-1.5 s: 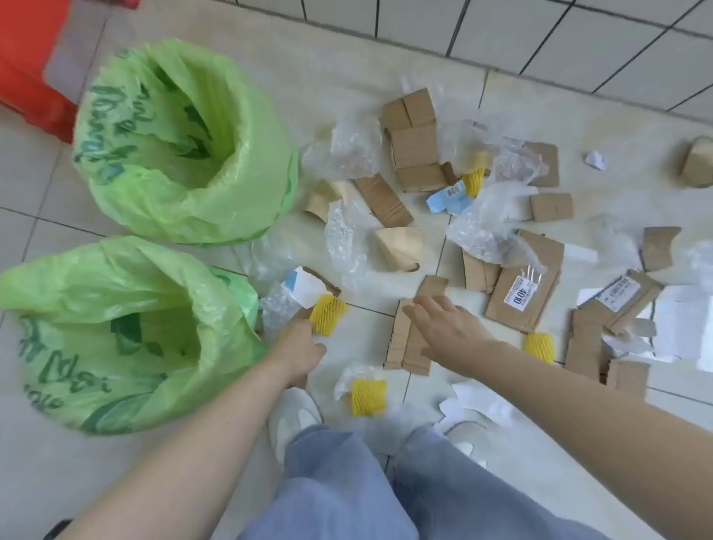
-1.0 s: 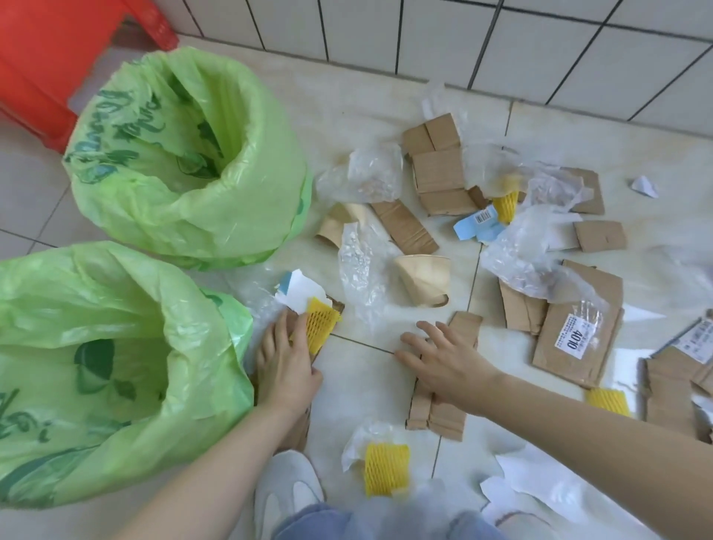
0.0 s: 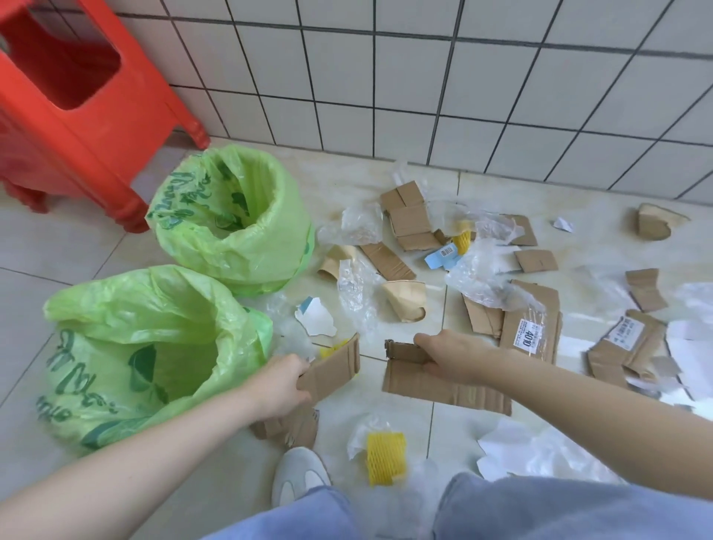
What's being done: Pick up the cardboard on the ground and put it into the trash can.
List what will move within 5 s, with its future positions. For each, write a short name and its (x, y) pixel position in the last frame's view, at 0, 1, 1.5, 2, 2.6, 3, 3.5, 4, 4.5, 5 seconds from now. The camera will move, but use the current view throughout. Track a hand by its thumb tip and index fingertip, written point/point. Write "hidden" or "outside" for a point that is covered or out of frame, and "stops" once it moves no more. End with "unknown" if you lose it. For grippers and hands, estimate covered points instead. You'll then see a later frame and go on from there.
long cardboard strip: (446, 384) (386, 287) (390, 303) (403, 313) (291, 289) (203, 334) (220, 359) (210, 357) (212, 376) (212, 360)
creased cardboard piece: (317, 381) (311, 420) (314, 423) (321, 366) (110, 342) (90, 384) (117, 411) (140, 390) (166, 391) (176, 386)
short brown cardboard strip: (387, 262) hidden hidden (359, 285) (227, 308) (148, 352) hidden hidden hidden hidden
yellow foam net: (332, 351) (342, 370) stops
left hand: (308, 394)/(305, 389) (264, 444)/(280, 429) (278, 417)/(283, 410) (324, 386)/(322, 370) (117, 348)/(112, 310) (82, 383)/(94, 361) (121, 384)/(122, 383) (136, 367)/(132, 355) (141, 359)/(151, 351) (173, 349)/(184, 332)
right hand: (428, 360)/(428, 350) (383, 268)/(390, 270) (390, 281)/(395, 281) (399, 289)/(399, 284) (269, 262)/(277, 260) (172, 308)/(187, 294) (178, 331)/(175, 331) (171, 324)/(174, 311) (181, 345)/(180, 333) (250, 357)/(226, 341)

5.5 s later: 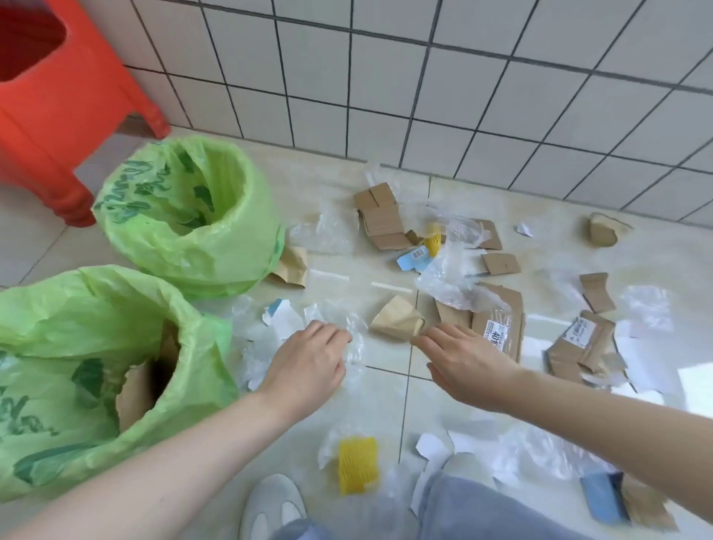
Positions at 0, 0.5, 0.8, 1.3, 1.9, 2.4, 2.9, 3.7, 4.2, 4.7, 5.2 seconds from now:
cardboard with 4010 label: (498, 321) (498, 321) (498, 321) (490, 316) (503, 298) (512, 254) (502, 258) (502, 244) (492, 230) (441, 226) (216, 309)
torn folded cardboard piece: (452, 315) (452, 315) (452, 315) (469, 315) (478, 309) (423, 223) (392, 213) (409, 204) (408, 217) (240, 244) outside
cardboard piece with flaps: (382, 217) (382, 217) (382, 217) (382, 217) (382, 217) (382, 217) (382, 217) (421, 169) (434, 208) (311, 198) (16, 221)
left hand: (335, 363)/(342, 353) (352, 362)/(375, 336) (418, 326)/(441, 307) (456, 316)/(459, 307) (439, 337)/(459, 335) (409, 217)/(407, 206) (377, 219)/(367, 217) (395, 206)/(388, 201) (374, 230)/(381, 218) (198, 252)/(198, 224) outside
right hand: (438, 370)/(425, 349) (484, 354)/(488, 336) (473, 335)/(524, 321) (471, 342)/(520, 316) (501, 324)/(528, 299) (519, 254)/(513, 251) (503, 256)/(507, 259) (515, 253)/(517, 256) (537, 236)/(530, 224) (501, 222)/(507, 189) (225, 263)/(215, 259)

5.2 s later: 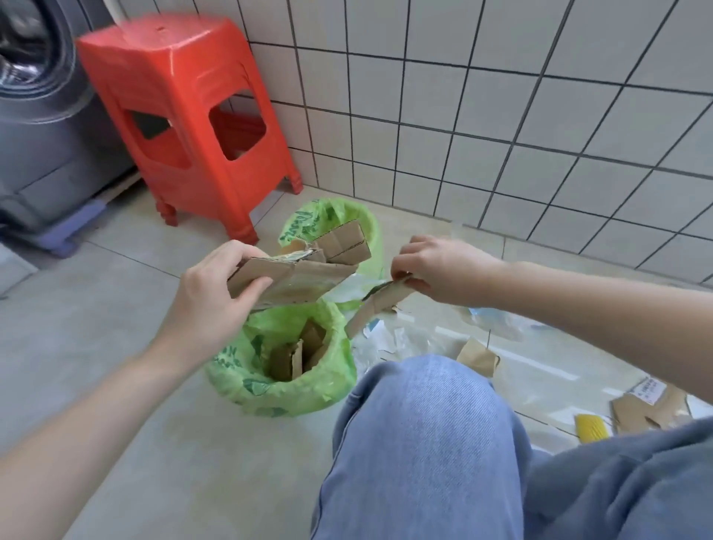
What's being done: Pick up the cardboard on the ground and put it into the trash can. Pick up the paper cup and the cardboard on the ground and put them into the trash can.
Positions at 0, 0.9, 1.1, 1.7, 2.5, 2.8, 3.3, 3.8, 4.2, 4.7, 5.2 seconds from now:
cardboard with 4010 label: (377, 304) (384, 325) (367, 327) (389, 312) (314, 319) (303, 315) (300, 336) (310, 343) (311, 345) hidden hidden
torn folded cardboard piece: (293, 281) (326, 282) (331, 281) (262, 283) (250, 332) (266, 338) (277, 343) (298, 338) (298, 352) hidden hidden
cardboard piece with flaps: (342, 244) (363, 240) (367, 238) (286, 247) (264, 308) (258, 366) hidden hidden hidden hidden hidden
left hand: (266, 282)/(267, 263) (301, 276)/(295, 267) (307, 274)/(299, 266) (252, 271)/(244, 264) (241, 297)/(230, 302) (258, 305)/(247, 309) (283, 339)/(265, 313) (297, 343)/(296, 328) (305, 326)/(303, 311) (397, 315)/(404, 309) (459, 338)/(466, 338)
right hand: (403, 274)/(395, 273) (402, 309)/(394, 305) (385, 315)/(378, 307) (411, 297)/(406, 298) (325, 294)/(327, 291) (309, 285)/(313, 284) (300, 310)/(305, 307) (308, 324)/(312, 324) (337, 291)/(336, 292) (464, 310)/(456, 301) (545, 351)/(539, 344)

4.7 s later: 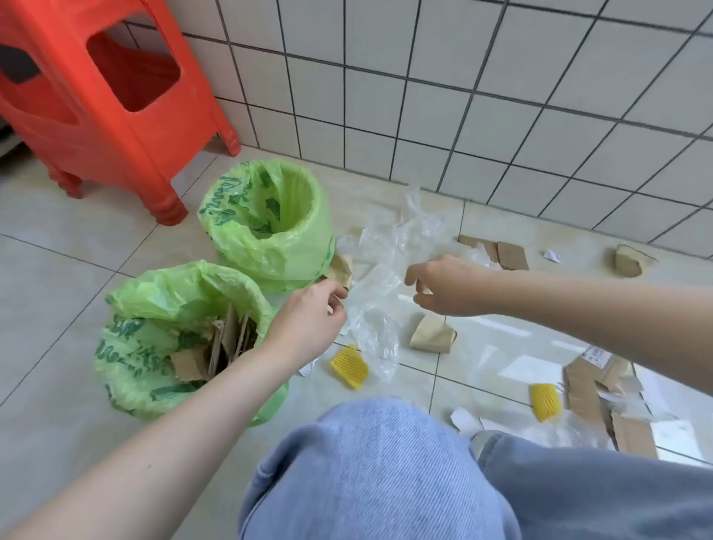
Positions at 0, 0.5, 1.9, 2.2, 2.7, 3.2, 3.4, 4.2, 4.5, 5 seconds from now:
crushed paper cup: (340, 271) (340, 271) (350, 277) (357, 273) (397, 268) (422, 285) (432, 285) (443, 326) (450, 332) (444, 318)
crushed paper cup: (432, 334) (432, 334) (432, 334) (432, 334) (432, 334) (432, 334) (432, 334) (432, 334) (460, 350) (423, 346)
small cardboard rectangle: (511, 256) (511, 256) (530, 296) (536, 308) (532, 323) (535, 336) (537, 330) (504, 302) (493, 305) (519, 303)
notched brown cardboard piece: (478, 247) (478, 247) (503, 257) (516, 262) (527, 280) (520, 289) (514, 285) (508, 279) (505, 290) (522, 294)
left hand: (336, 303)/(345, 295) (413, 319)/(420, 318) (352, 287)/(335, 259) (357, 282)/(346, 256) (391, 278)/(387, 252) (416, 295)/(411, 269) (433, 297)/(426, 273) (450, 329)/(440, 329) (457, 334)/(446, 335) (448, 317)/(439, 321)
right hand: (415, 291)/(406, 280) (503, 326)/(496, 318) (505, 284)/(525, 270) (519, 289)/(543, 272) (523, 301)/(547, 290) (538, 320)/(551, 295) (541, 311)/(538, 301) (508, 295)/(519, 292) (508, 300)/(515, 296) (521, 309)/(519, 306)

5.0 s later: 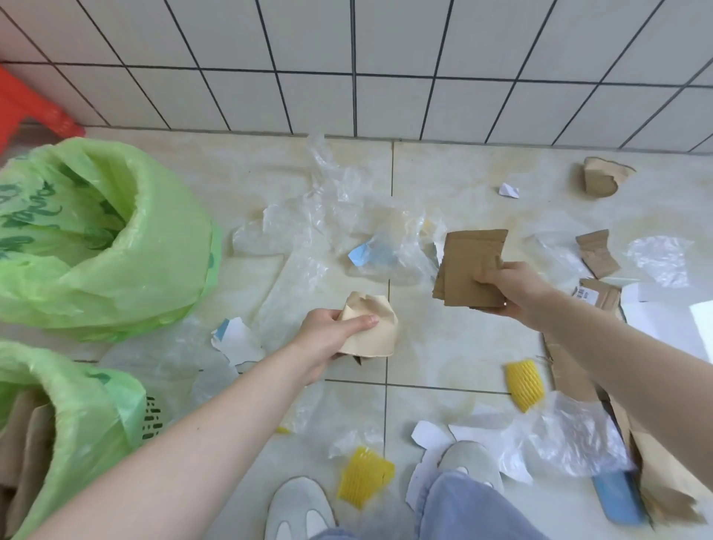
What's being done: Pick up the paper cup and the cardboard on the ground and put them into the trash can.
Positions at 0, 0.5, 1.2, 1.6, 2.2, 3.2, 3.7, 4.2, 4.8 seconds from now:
crushed paper cup: (369, 325) (96, 347) outside outside outside outside hidden hidden hidden
crushed paper cup: (359, 357) (183, 344) outside hidden hidden hidden hidden hidden hidden
small cardboard rectangle: (472, 271) (363, 272) outside outside hidden hidden hidden hidden hidden
notched brown cardboard piece: (476, 256) (361, 244) outside outside (29, 469) hidden hidden hidden hidden
cardboard with barcode label: (597, 295) (597, 295) (597, 295) (597, 295) (597, 295) (597, 295) (597, 295) (597, 295) (610, 323)
left hand: (378, 319)/(370, 323) (149, 309)/(157, 315) outside outside outside (314, 345)/(330, 322) (468, 350)/(486, 331) (575, 379)/(579, 366) (605, 359)/(612, 336)
right hand: (475, 280)/(473, 275) (372, 258)/(370, 258) outside outside outside/(12, 439) (514, 373)/(499, 362) (621, 425)/(607, 418) (675, 419)/(673, 408) (641, 452)/(675, 441)

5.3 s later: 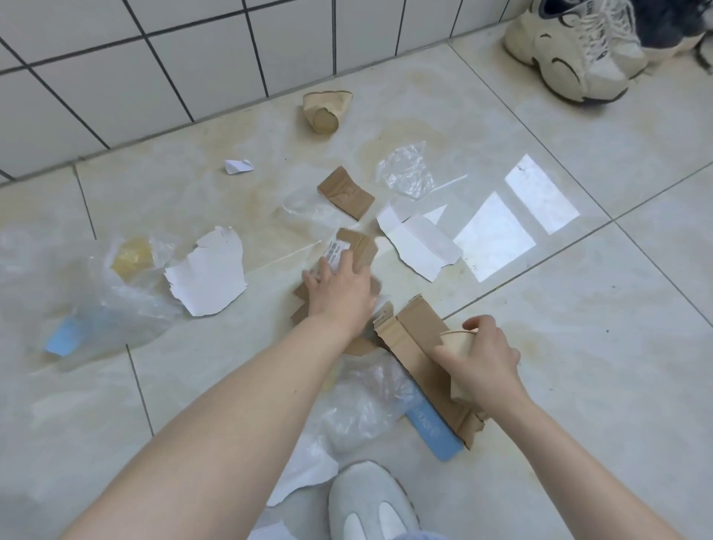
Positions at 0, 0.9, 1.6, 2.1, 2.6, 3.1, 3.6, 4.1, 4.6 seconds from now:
cardboard with barcode label: (348, 258) (306, 242) (275, 194) (296, 190) (346, 129) (342, 142) (348, 149) (332, 173) (115, 263)
crushed paper cup: (460, 356) (425, 275) (385, 232) (373, 223) (381, 208) (383, 217) (382, 214) (372, 232) (268, 278)
crushed paper cup: (325, 111) (325, 111) (325, 111) (325, 111) (329, 104) (352, 155) (349, 163) (343, 180) (192, 238)
small bent cardboard scrap: (345, 193) (345, 193) (345, 193) (345, 193) (345, 193) (345, 193) (345, 193) (355, 211) (328, 203)
white paper scrap: (419, 241) (419, 241) (396, 211) (382, 210) (382, 211) (380, 220) (378, 219) (369, 232) (287, 238)
left hand: (364, 293)/(359, 279) (299, 270)/(292, 234) (269, 219)/(258, 185) (288, 215)/(281, 184) (334, 150)/(331, 123) (331, 157)/(330, 141) (351, 169)/(344, 150) (327, 183)/(320, 181) (151, 256)/(141, 251)
right hand: (443, 346)/(465, 324) (419, 278)/(432, 253) (380, 236)/(405, 209) (371, 231)/(395, 212) (380, 227)/(394, 210) (379, 237)/(392, 217) (378, 235)/(391, 214) (369, 252)/(385, 232) (278, 296)/(292, 254)

